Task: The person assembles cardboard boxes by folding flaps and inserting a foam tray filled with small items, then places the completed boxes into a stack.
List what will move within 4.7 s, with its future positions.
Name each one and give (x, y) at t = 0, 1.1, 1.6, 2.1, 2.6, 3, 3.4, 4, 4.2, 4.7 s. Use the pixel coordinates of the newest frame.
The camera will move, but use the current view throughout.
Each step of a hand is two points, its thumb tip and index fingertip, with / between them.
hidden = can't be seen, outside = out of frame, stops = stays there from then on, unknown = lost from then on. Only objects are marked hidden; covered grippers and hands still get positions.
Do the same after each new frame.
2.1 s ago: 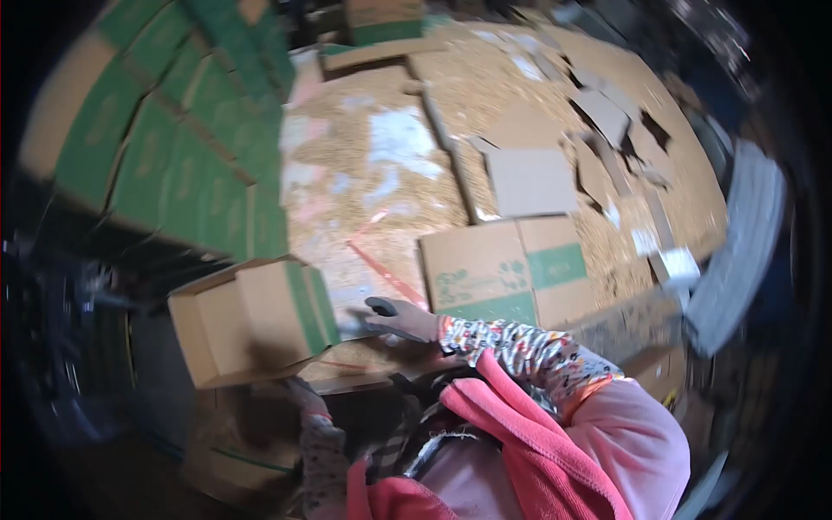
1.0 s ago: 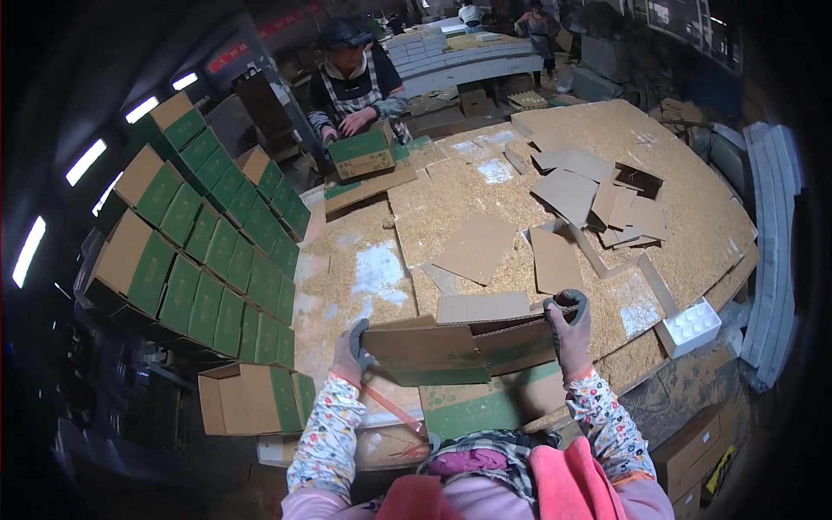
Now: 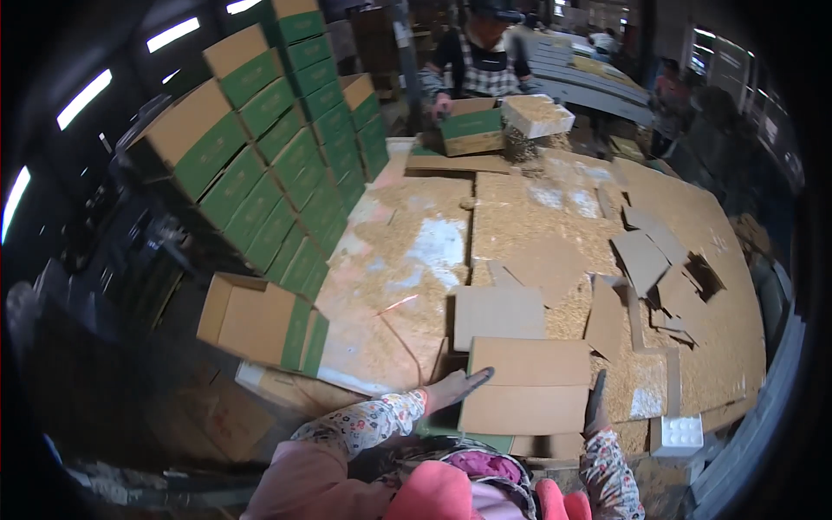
green and brown cardboard box: (525, 387) (471, 382) (518, 363) (515, 411) (516, 392) (536, 377) (524, 384) (516, 389) (514, 381) (280, 341)
white foam tray filled with husks: (698, 378) (671, 380) (637, 373) (542, 358) (530, 373) (535, 376) hidden hidden hidden hidden
gray cardboard sheet: (499, 316) (499, 316) (499, 316) (499, 316) (496, 293) (549, 299) (528, 376) hidden hidden hidden
left hand: (460, 387)/(473, 376) (421, 343)/(423, 319) (463, 321)/(462, 308) (491, 322)/(500, 319) (480, 288)/(460, 261) (508, 326)/(515, 319) (489, 415)/(492, 397) (486, 376)/(473, 365) (466, 359)/(468, 359) (208, 349)/(216, 342)
right hand: (604, 376)/(578, 374) (668, 419)/(675, 415) (624, 431)/(639, 412) (587, 391)/(591, 369) (558, 411)/(577, 390) (580, 394)/(606, 379) (517, 403)/(534, 377) (549, 390)/(560, 378) (549, 397)/(550, 383) (343, 335)/(353, 318)

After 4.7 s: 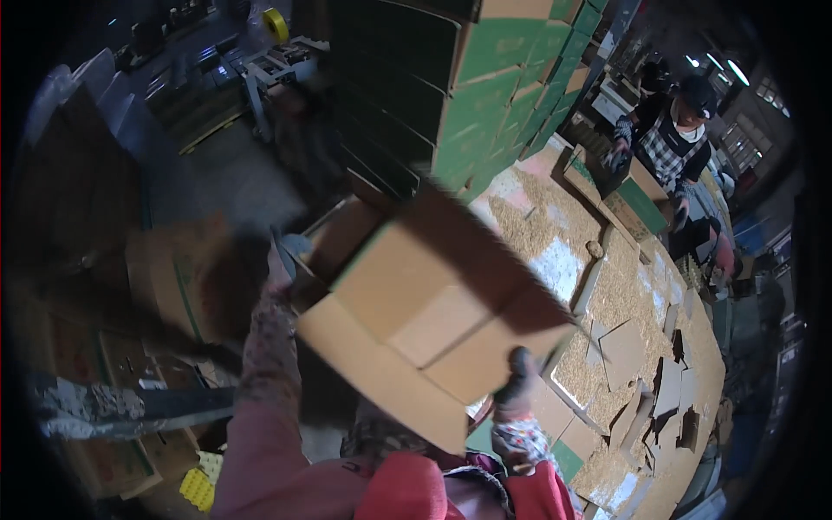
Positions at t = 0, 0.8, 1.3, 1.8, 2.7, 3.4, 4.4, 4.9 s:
green and brown cardboard box: (435, 312) (399, 244) stops
green and brown cardboard box: (546, 435) (556, 449) (603, 466) (632, 464) (597, 465) (565, 473) (591, 452) (584, 443)
white foam tray filled with husks: (611, 382) (611, 382) (611, 382) (611, 382) (611, 382) (583, 365) (600, 423) (572, 436)
left hand: (285, 232)/(297, 227) (508, 399)/(493, 379) (562, 404)/(566, 394) (602, 395)/(591, 390) (564, 435)/(549, 424) (545, 377)/(542, 348) (610, 396)/(609, 377) (562, 397)/(579, 367)
right hand: (514, 351)/(518, 329) (555, 471)/(571, 474) (605, 479)/(608, 477) (618, 476)/(625, 471) (593, 486)/(603, 470) (590, 487)/(589, 486) (597, 423)/(604, 416) (609, 447)/(617, 439)

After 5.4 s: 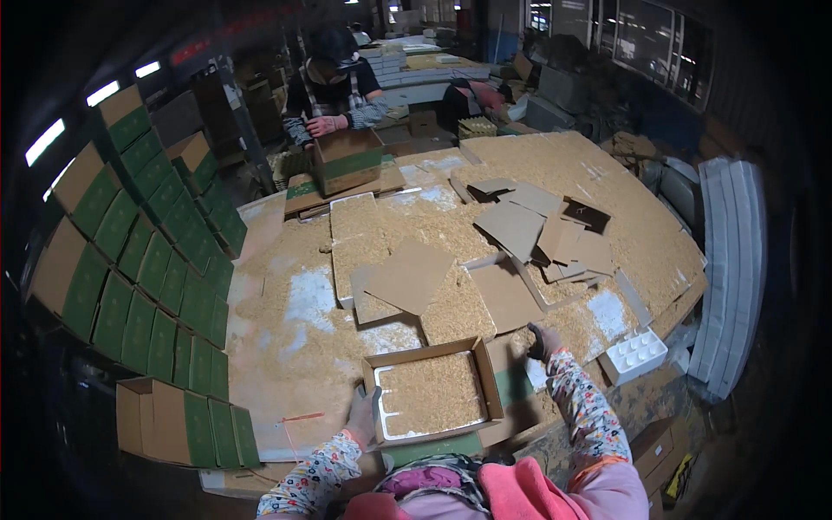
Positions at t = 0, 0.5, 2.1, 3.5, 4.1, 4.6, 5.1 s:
green and brown cardboard box: (433, 396) (431, 395) (424, 401) (159, 412) (149, 415) stops
green and brown cardboard box: (494, 403) (494, 403) (494, 403) (494, 403) (456, 411) (475, 410) (463, 377)
brown cardboard sheet: (507, 296) (503, 271) hidden hidden hidden hidden hidden
left hand: (378, 388)/(380, 383) (381, 391)/(383, 386) (383, 400)/(378, 398) (167, 450)/(147, 451) (343, 459)/(326, 456) (411, 422)/(398, 419) (366, 381)/(356, 376)
right hand: (526, 349)/(531, 324) (525, 313)/(526, 316) (463, 384)/(469, 367) (172, 406)/(204, 390) (467, 415)/(485, 399) (533, 375)/(549, 360) (559, 341)/(563, 338)

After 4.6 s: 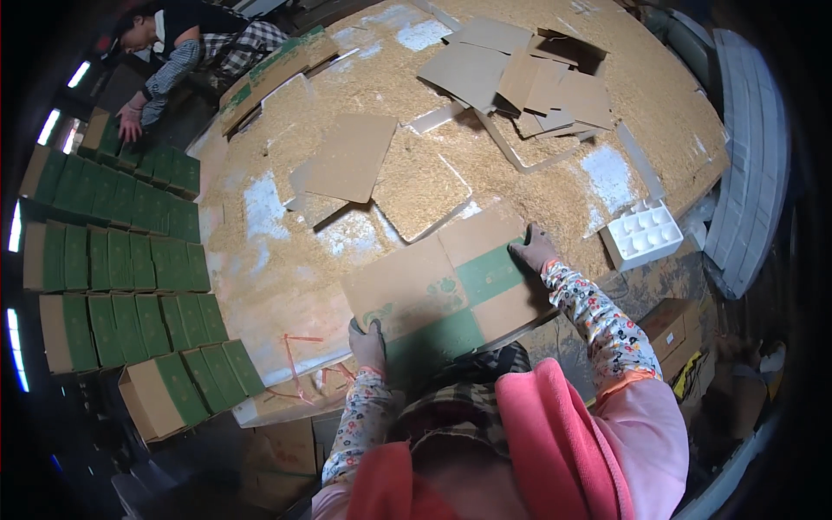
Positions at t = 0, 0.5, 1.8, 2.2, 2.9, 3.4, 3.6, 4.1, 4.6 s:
green and brown cardboard box: (449, 292) (422, 249) (435, 269) (402, 299) (376, 303) (422, 246) (431, 299) (410, 275) (381, 282)
white foam tray filled with husks: (421, 192) (421, 192) (421, 192) (421, 192) (438, 173) (468, 208) (407, 246) (403, 269) (403, 269)
gray cardboard sheet: (315, 195) (315, 195) (315, 195) (315, 195) (315, 195) (315, 195) (315, 195) (452, 166) (375, 199)
left hand: (377, 318)/(367, 315) (302, 297)/(295, 291) (383, 368)/(351, 335) (324, 310)/(299, 290) (314, 308)/(298, 283) (342, 225)/(341, 211) (338, 241)/(340, 221) (341, 257)/(326, 242) (291, 242)/(284, 233)
right hand: (512, 247)/(532, 226) (526, 218)/(533, 211) (509, 211)/(463, 233) (450, 248)/(445, 241) (463, 186)/(484, 175) (542, 199)/(527, 183) (462, 223)/(457, 203) (477, 193)/(466, 174) (428, 221)/(422, 212)

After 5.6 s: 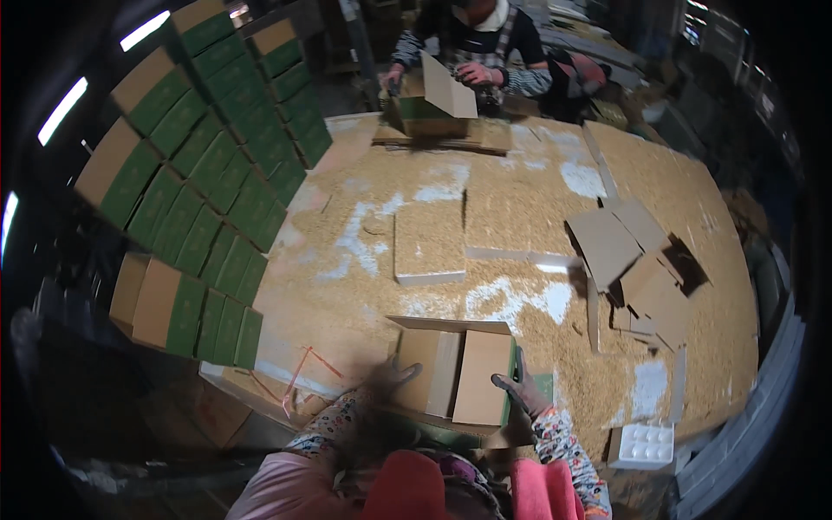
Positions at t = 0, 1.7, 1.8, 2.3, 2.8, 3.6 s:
green and brown cardboard box: (455, 374) (135, 287) stops
green and brown cardboard box: (536, 396) (536, 396) (536, 396) (464, 329) (348, 302) (495, 375)
left hand: (420, 366)/(416, 356) (232, 363)/(234, 356) (329, 417)/(331, 406) (345, 387)/(356, 383) (283, 402)/(284, 395) (404, 351)/(414, 346)
right hand: (499, 379)/(514, 354) (294, 387)/(311, 365) (377, 425)/(396, 400) (515, 376)/(509, 354) (320, 304)/(338, 301) (559, 434)/(553, 412)

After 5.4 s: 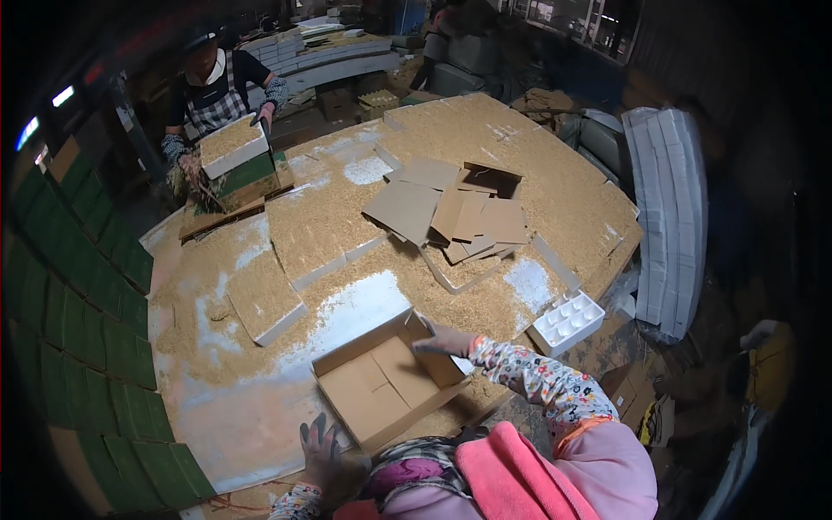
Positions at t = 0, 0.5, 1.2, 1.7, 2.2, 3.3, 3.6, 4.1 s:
green and brown cardboard box: (390, 380) (367, 394) (370, 354) (379, 393) (374, 393) (368, 356) (366, 370) (380, 373)
white foam tray filled with husks: (465, 264) (458, 268) (419, 293) (375, 329) (358, 337) (346, 405) (346, 405) hidden
creased brown cardboard sheet: (459, 214) (459, 214) (459, 214) (459, 214) (459, 214) (374, 347) (358, 363) hidden
left hand: (337, 445)/(330, 422) (307, 392)/(295, 369) (310, 330)/(308, 321) (305, 331)/(307, 332) (298, 341)/(304, 329) (304, 345)/(278, 334) (359, 386)/(346, 362) (346, 370)/(324, 365)
right hand: (421, 330)/(416, 330) (465, 278)/(488, 287) (481, 296)/(468, 288) (412, 325)/(414, 297) (409, 341)/(414, 306) (360, 405)/(347, 391) (379, 397)/(369, 371) (399, 353)/(397, 333)

